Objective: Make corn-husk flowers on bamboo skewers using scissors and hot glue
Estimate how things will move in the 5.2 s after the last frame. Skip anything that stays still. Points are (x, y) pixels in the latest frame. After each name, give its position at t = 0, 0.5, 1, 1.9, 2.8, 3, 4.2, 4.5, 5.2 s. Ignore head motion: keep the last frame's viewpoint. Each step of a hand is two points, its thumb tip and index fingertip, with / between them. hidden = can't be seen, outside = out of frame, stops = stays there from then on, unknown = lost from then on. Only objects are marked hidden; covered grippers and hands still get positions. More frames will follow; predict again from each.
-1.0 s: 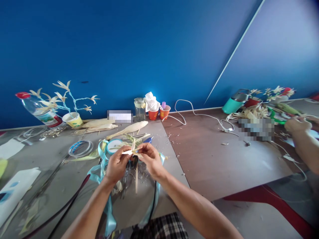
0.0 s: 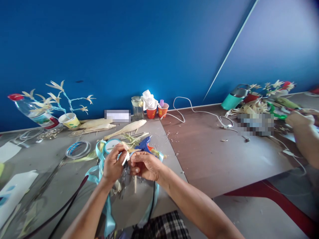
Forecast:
right hand: (132, 158)/(136, 160) (130, 161)/(136, 161) (130, 161)/(136, 163) (138, 155)/(141, 160) (130, 155)/(136, 159) (129, 157)/(135, 161) (134, 157)/(131, 160) (134, 157)/(130, 161) (132, 162)/(131, 166)

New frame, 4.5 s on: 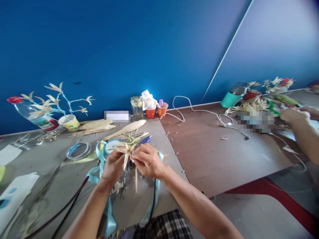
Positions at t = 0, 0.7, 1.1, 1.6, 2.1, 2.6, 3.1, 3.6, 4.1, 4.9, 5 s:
small corn-husk flower: (128, 152) (127, 151) (127, 152) (134, 155) (132, 155) (133, 154) (124, 147) (118, 146) (124, 146) stops
left hand: (131, 153)/(127, 158) (128, 151)/(127, 156) (127, 151)/(126, 150) (133, 154)/(132, 154) (132, 154)/(131, 153) (133, 154)/(132, 153) (124, 148)/(123, 148) (120, 147)/(118, 147) (120, 150)/(120, 150) (125, 149)/(121, 150) (126, 149)/(122, 149)
right hand: (134, 158)/(130, 161) (132, 162)/(131, 166) (139, 149)/(139, 149) (137, 147)/(140, 151) (133, 156)/(136, 153) (134, 155)/(136, 153) (137, 149)/(138, 148) (134, 150)/(139, 160) (133, 151)/(132, 157) (131, 152)/(136, 158) (130, 152)/(135, 158)

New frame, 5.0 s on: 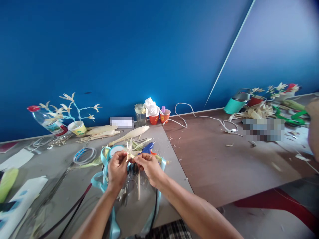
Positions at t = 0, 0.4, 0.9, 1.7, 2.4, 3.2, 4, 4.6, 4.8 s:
small corn-husk flower: (130, 152) (130, 151) (124, 153) (128, 152) (119, 147) (118, 147) (121, 147) stops
left hand: (129, 155)/(126, 155) (130, 154)/(127, 155) (123, 156)/(122, 156) (128, 157)/(126, 158) (125, 154)/(122, 156) (122, 155)/(121, 155) (125, 154)/(127, 154) unknown
right hand: (134, 157)/(138, 164) (133, 158)/(136, 163) (134, 160)/(133, 163) (131, 161)/(136, 166) (130, 166)/(129, 162) (128, 169)/(125, 168) (129, 169)/(129, 171) (142, 157)/(139, 156) (145, 158)/(147, 152)

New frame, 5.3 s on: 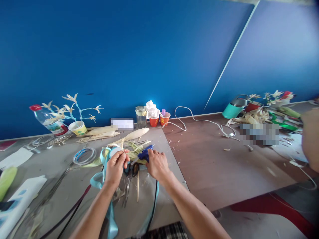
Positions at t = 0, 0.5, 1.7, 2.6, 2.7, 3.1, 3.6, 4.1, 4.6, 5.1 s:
blue hot glue gun: (145, 154) (154, 137) (135, 157) (134, 160) (134, 160) (135, 159) (136, 158) (139, 154) (142, 152) (147, 147)
left hand: (126, 153)/(128, 154) (123, 152)/(126, 151) (123, 154)/(124, 159) (123, 154)/(125, 149) (123, 154)/(125, 149) (123, 155)/(126, 148) (122, 154)/(125, 156) (121, 153)/(124, 149) (122, 152)/(125, 154) (122, 152)/(122, 153)
right hand: (149, 162)/(149, 154) (157, 144)/(155, 144) (136, 164)/(135, 151) (135, 166)/(134, 151) (135, 166)/(134, 151) (135, 166)/(134, 151) (137, 165)/(135, 150) (139, 161)/(138, 147) (141, 158)/(141, 146) (148, 155)/(150, 143)

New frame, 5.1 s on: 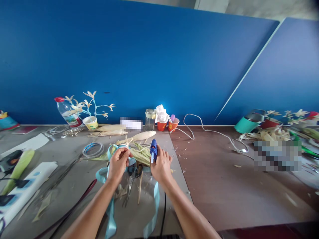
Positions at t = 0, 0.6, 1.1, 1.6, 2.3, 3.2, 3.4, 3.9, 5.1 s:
small corn-husk flower: (127, 143) (126, 143) (129, 143) (130, 143) (130, 143) (125, 144) (124, 147) (121, 144) (126, 114)
left hand: (130, 150)/(130, 151) (130, 150)/(131, 149) (132, 151)/(132, 153) (133, 152)/(132, 155) (131, 151)/(133, 155) (126, 148)/(128, 156) (126, 150)/(127, 155) (121, 149)/(126, 151) (120, 149)/(123, 154)
right hand: (154, 157)/(157, 145) (157, 156)/(162, 144) (156, 157)/(162, 144) (156, 157)/(161, 144) (154, 159)/(160, 148) (140, 160)/(136, 159) (133, 167)/(131, 166) (129, 162)/(125, 167) (127, 131)/(124, 132)

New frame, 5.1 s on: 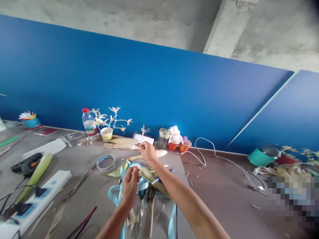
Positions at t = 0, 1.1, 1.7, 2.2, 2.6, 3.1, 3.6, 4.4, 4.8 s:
small corn-husk flower: (144, 131) (138, 139) (133, 133) (134, 130) (137, 132) (136, 135) (130, 141) stops
left hand: (137, 168)/(139, 173) (140, 169)/(141, 175) (141, 170)/(142, 172) (142, 170)/(140, 169) (138, 167)/(138, 168) (138, 168)/(140, 172) (139, 168)/(141, 174) (134, 166)/(133, 164) (147, 174)/(148, 172)
right hand: (142, 148)/(140, 148) (136, 148)/(136, 149) (132, 143)/(131, 144) (131, 142)/(129, 144) (135, 146)/(133, 148) (134, 147)/(133, 149) (131, 151)/(133, 152) (163, 176)/(163, 179) (164, 180)/(162, 178)

